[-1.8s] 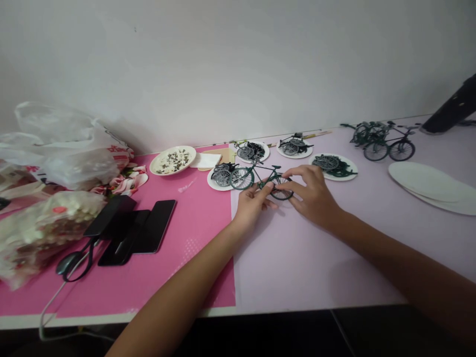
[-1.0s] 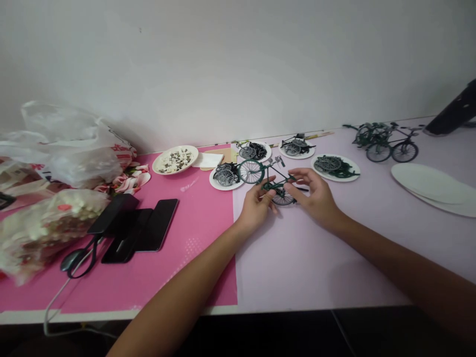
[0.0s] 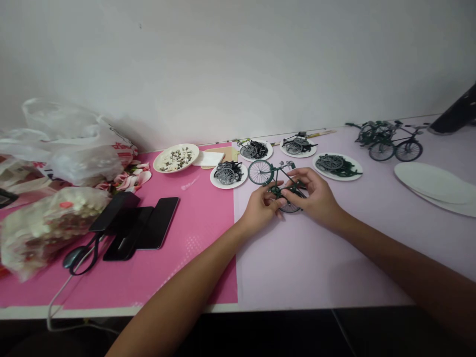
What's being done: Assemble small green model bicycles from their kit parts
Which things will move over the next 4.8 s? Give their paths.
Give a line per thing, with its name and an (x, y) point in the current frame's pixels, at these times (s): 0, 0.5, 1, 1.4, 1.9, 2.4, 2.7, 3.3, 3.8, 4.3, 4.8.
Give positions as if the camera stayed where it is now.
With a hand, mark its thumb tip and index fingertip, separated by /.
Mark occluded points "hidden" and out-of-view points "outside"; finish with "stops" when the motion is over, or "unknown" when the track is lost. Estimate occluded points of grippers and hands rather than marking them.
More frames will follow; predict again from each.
green model bicycle: (274, 183) (260, 177) (245, 174) (237, 171) (239, 172) (247, 172) (249, 174) (256, 176) stops
left hand: (290, 200)/(285, 183) (274, 188)/(268, 179) (261, 177)/(251, 173) (254, 174)/(243, 173) (256, 175)/(245, 174) (267, 178)/(255, 176) (270, 181)/(261, 179) (276, 185)/(269, 182) (277, 187)/(270, 184) stops
right hand: (282, 193)/(288, 176) (298, 175)/(296, 175) (296, 188)/(281, 186) (286, 180)/(280, 178) (287, 188)/(282, 191) (282, 194)/(280, 196) (281, 192)/(281, 195) (283, 187)/(282, 191) (282, 188)/(282, 191) (283, 190)/(282, 193) (284, 192)/(282, 196)

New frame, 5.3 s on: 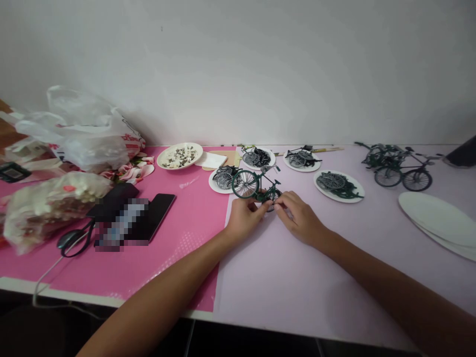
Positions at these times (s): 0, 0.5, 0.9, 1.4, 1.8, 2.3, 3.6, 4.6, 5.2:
right hand: (277, 206)/(276, 211) (280, 202)/(282, 212) (279, 203)/(282, 211) (279, 204)/(283, 212) (283, 202)/(281, 206) (280, 207)/(281, 205) (280, 208)/(289, 217) stops

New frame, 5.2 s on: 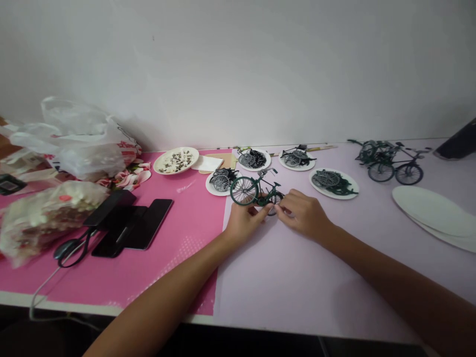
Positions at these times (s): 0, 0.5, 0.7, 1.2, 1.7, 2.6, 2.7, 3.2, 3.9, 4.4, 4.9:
green model bicycle: (256, 191) (255, 191) (256, 191) (257, 193) (255, 191) (241, 184) stops
left hand: (272, 205)/(269, 201) (272, 205)/(268, 199) (272, 205)/(268, 198) (271, 205)/(267, 198) (272, 204)/(267, 198) (259, 191)/(253, 189) (257, 189)/(250, 188) stops
right hand: (279, 206)/(286, 217) (279, 206)/(280, 210) (278, 205)/(282, 213) (279, 207)/(279, 208) (278, 209)/(279, 208) (275, 209)/(271, 201) (272, 213)/(266, 197) (273, 213)/(270, 207) (274, 212)/(267, 209) (273, 210)/(268, 206) (282, 205)/(269, 208)

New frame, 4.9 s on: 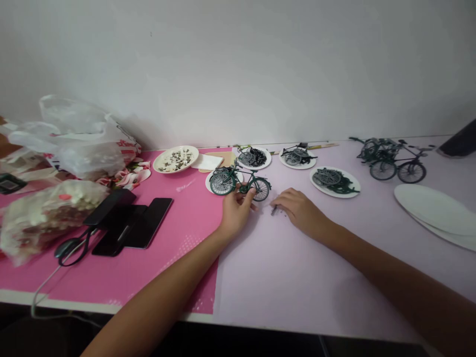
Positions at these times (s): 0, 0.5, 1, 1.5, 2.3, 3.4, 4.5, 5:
small dark kickstand: (274, 209) (269, 204) (270, 199) (270, 202) (270, 200) (269, 201) (265, 205) (269, 205)
left hand: (258, 187)/(249, 185) (255, 184)/(246, 185) (260, 186)/(252, 189) (261, 187)/(254, 190) (263, 189)/(255, 187) (263, 188)/(255, 188) (265, 196)/(249, 188) (267, 195)/(252, 190)
right hand: (282, 204)/(269, 207) (277, 204)/(270, 204) (280, 202)/(271, 203) (280, 205)/(270, 207) (279, 202)/(272, 204) (278, 204)/(271, 202) (288, 201)/(282, 203) (292, 202)/(282, 207)

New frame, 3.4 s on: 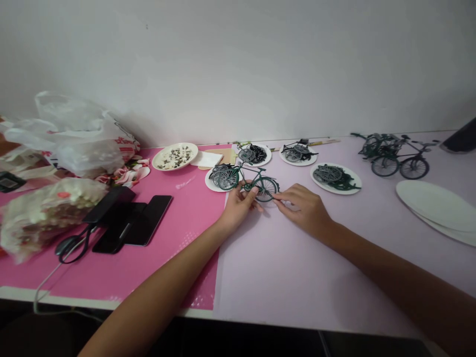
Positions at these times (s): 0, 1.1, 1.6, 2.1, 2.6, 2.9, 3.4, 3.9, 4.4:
thin metal axle pin: hidden (283, 204) (283, 204) (283, 200) (283, 195) (283, 194) (281, 192) stops
right hand: (278, 201)/(271, 199) (288, 198)/(282, 200) (292, 199)/(282, 203) (303, 202)/(283, 202) (286, 195)/(279, 197) (283, 193)/(280, 193) (282, 189)/(283, 190) (283, 188)/(279, 191) (282, 189)/(279, 193)

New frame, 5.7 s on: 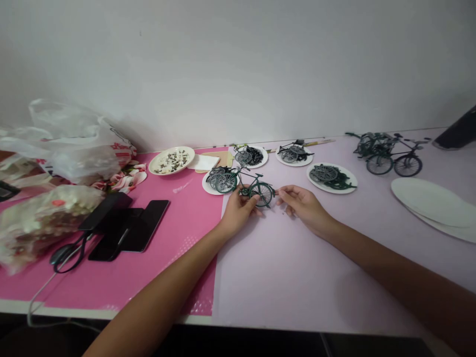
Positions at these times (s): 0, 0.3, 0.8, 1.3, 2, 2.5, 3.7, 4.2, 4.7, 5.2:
left hand: (264, 193)/(251, 189) (265, 193)/(251, 189) (265, 193)/(251, 189) (265, 194)/(252, 189) (263, 195)/(251, 190) (264, 195)/(251, 190) (266, 196)/(254, 190) (271, 201)/(256, 191) (271, 201)/(256, 192) (264, 195)/(249, 188)
right hand: (278, 190)/(278, 194) (279, 190)/(279, 194) (277, 193)/(278, 195) (275, 194)/(279, 195) (279, 192)/(282, 193) (275, 197)/(279, 198) (275, 203)/(270, 203) (274, 203)/(271, 202) (275, 204)/(269, 203) (284, 203)/(281, 206)

